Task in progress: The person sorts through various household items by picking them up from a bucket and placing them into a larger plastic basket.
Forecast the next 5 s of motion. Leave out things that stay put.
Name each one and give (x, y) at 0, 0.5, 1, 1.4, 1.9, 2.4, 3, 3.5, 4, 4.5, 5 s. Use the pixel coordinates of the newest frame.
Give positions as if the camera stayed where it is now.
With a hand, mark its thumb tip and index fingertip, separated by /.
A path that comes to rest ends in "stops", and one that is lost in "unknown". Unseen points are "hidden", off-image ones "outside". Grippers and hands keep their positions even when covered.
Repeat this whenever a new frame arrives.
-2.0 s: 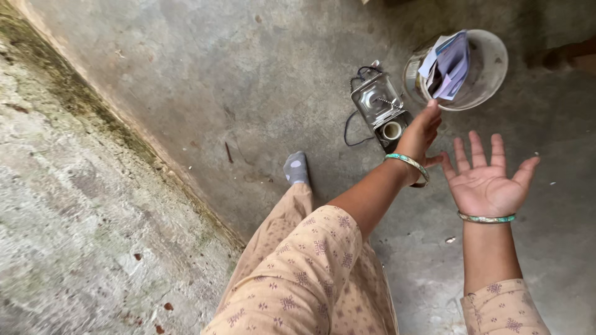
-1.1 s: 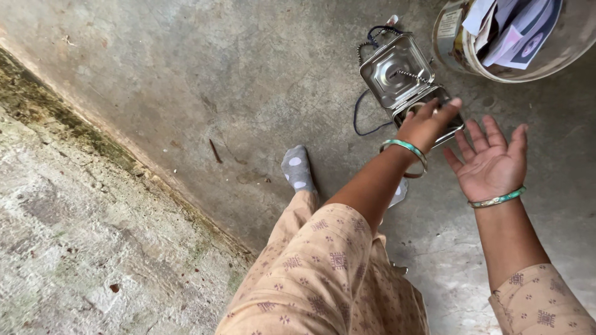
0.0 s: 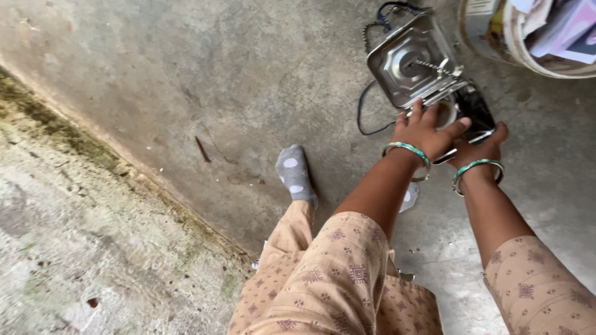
steel box with hinged lid and small contents: (434, 89) (431, 112) (448, 158) outside hidden hidden hidden hidden hidden hidden hidden
left hand: (469, 124)/(438, 103) (458, 151)/(426, 125) (500, 234)/(459, 166) outside unknown
right hand: (453, 142)/(498, 123) (463, 165)/(498, 144) (486, 218)/(525, 191) outside unknown

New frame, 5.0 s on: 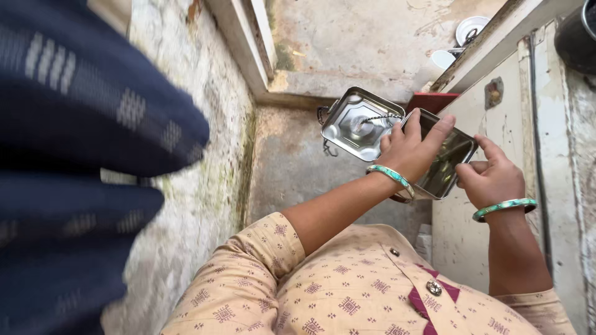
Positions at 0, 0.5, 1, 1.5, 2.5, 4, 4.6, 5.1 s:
steel box with hinged lid and small contents: (400, 136) (397, 83) (429, 3) outside outside outside outside outside
left hand: (453, 128)/(419, 110) (444, 55)/(412, 59) outside outside outside outside outside outside
right hand: (462, 166)/(477, 137) (453, 107)/(467, 84) (492, 11)/outside outside outside outside outside outside

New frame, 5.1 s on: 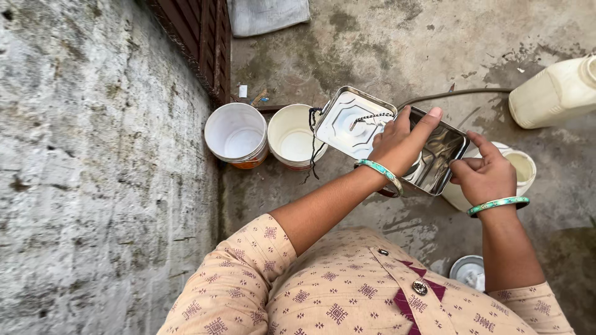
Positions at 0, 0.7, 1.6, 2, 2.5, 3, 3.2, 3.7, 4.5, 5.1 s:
steel box with hinged lid and small contents: (394, 135) (420, 83) outside outside outside outside outside outside outside outside
left hand: (437, 115)/(403, 109) (469, 44)/(431, 59) outside outside outside outside outside outside outside outside
right hand: (456, 163)/(468, 136) (479, 105)/(491, 81) (451, 11)/outside outside outside outside outside outside outside outside

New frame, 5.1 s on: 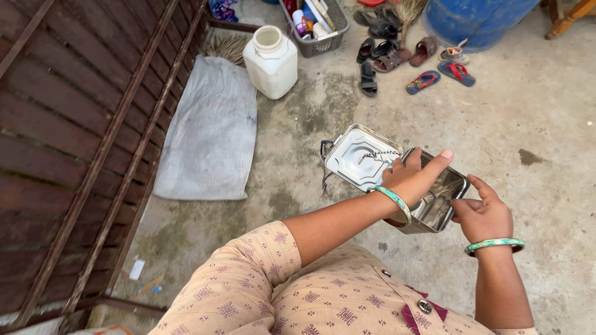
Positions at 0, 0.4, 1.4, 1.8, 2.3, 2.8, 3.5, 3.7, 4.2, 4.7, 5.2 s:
steel box with hinged lid and small contents: (398, 173) (396, 103) (401, 1) outside outside outside outside outside outside outside (332, 38)
left hand: (451, 156)/(415, 150) (443, 76)/(414, 86) outside outside outside outside outside outside outside outside (336, 18)/(328, 34)
right hand: (456, 203)/(469, 178) (448, 138)/(463, 120) (447, 23)/(455, 7) (447, 2)/outside outside outside outside outside outside (368, 7)/(369, 3) (357, 42)/(359, 37)

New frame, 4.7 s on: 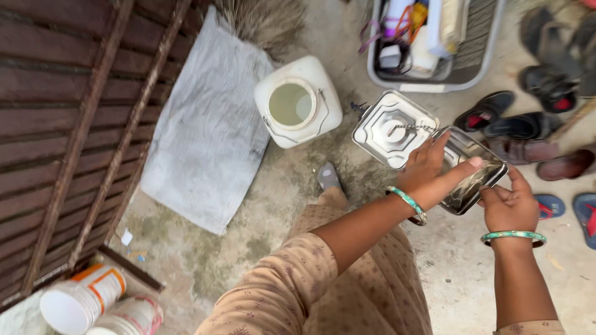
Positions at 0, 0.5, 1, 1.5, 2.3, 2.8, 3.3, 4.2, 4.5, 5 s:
steel box with hinged lid and small contents: (431, 147) (408, 131) (398, 126) (395, 121) (392, 121) (385, 124) stops
left hand: (479, 168)/(442, 132) (427, 132)/(407, 120) (417, 129)/(398, 117) (419, 125)/(395, 113) (421, 131)/(399, 113) (421, 134)/(410, 115) (439, 149)/(433, 127) (504, 192)/(497, 154) (554, 228)/(555, 179) outside
right hand: (483, 186)/(502, 164) (448, 157)/(462, 140) (430, 148)/(439, 133) (425, 139)/(435, 121) (422, 136)/(432, 119) (425, 138)/(429, 125) (446, 149)/(454, 133) (501, 202)/(510, 177) (535, 221)/(544, 193) outside

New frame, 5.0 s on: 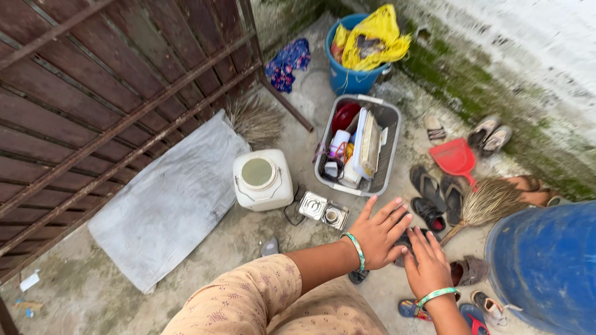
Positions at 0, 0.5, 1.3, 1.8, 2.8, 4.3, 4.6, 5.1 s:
left hand: (404, 250)/(407, 215) (417, 257)/(426, 225) (330, 264)/(328, 224) (263, 296)/(253, 255) (216, 274)/(185, 253) outside outside outside
right hand: (405, 253)/(410, 230) (418, 259)/(425, 237) (342, 256)/(348, 226) (278, 284)/(282, 250) (233, 247)/(218, 225) outside outside outside

